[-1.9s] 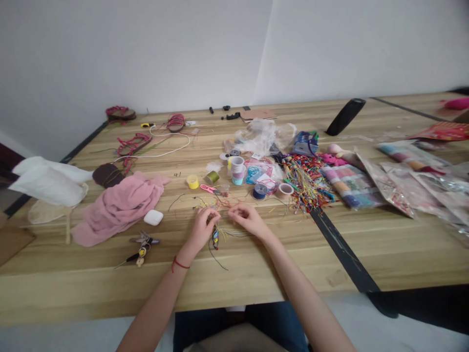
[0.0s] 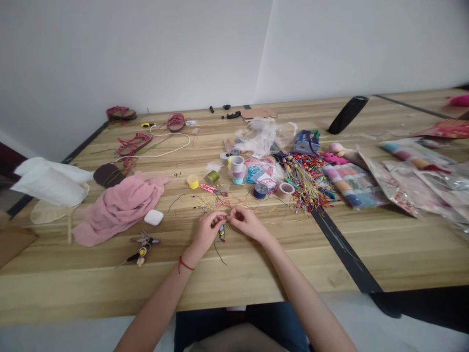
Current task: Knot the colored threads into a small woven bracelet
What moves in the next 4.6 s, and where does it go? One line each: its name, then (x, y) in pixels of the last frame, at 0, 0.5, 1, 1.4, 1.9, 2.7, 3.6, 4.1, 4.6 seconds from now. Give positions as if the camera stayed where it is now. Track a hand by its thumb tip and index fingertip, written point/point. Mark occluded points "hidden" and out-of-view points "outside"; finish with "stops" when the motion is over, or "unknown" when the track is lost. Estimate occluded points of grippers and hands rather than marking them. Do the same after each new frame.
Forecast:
right hand: (228, 218)/(231, 221) (230, 206)/(227, 214) (227, 214)/(232, 209) (222, 220)/(235, 215) (223, 217)/(233, 216) (225, 219)/(232, 213) (224, 220)/(220, 219) (224, 219)/(220, 221) (225, 225)/(225, 225)

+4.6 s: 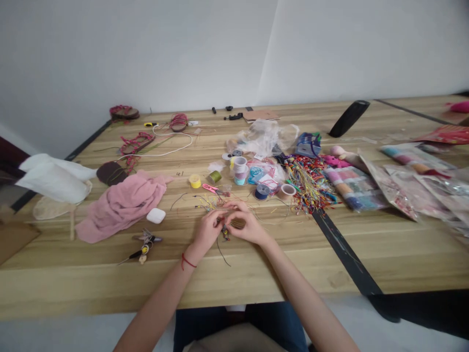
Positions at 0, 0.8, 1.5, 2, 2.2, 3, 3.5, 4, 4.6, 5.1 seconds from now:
right hand: (227, 225)/(227, 225) (226, 215)/(229, 212) (223, 219)/(232, 214) (225, 216)/(229, 210) (225, 217)/(224, 218) (225, 215)/(226, 217) (232, 206)/(232, 210) (231, 207)/(232, 211) (227, 216)/(228, 212) (225, 218)/(226, 216)

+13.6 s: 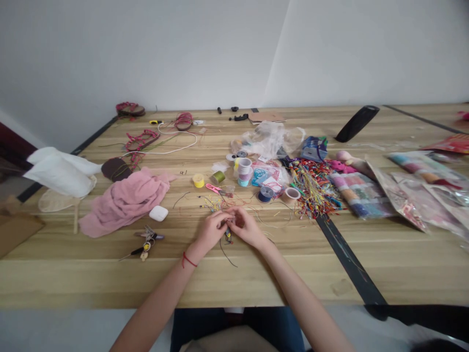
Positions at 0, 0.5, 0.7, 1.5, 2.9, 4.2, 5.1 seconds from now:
left hand: (225, 223)/(234, 218) (224, 223)/(233, 218) (224, 222)/(233, 217) (225, 220)/(230, 213) (222, 221)/(230, 216) (221, 219)/(228, 210) (225, 220)/(231, 213)

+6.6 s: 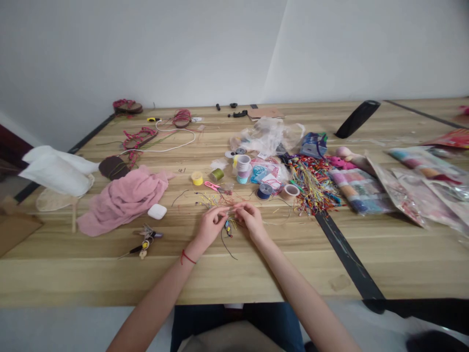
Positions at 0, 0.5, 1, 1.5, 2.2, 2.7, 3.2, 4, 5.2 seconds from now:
right hand: (236, 208)/(235, 208) (234, 207)/(235, 209) (232, 209)/(232, 209) (230, 214)/(232, 207) (227, 214)/(232, 209) (226, 213)/(232, 208) (228, 214)/(233, 206) (229, 213)/(237, 206) (230, 210)/(232, 209)

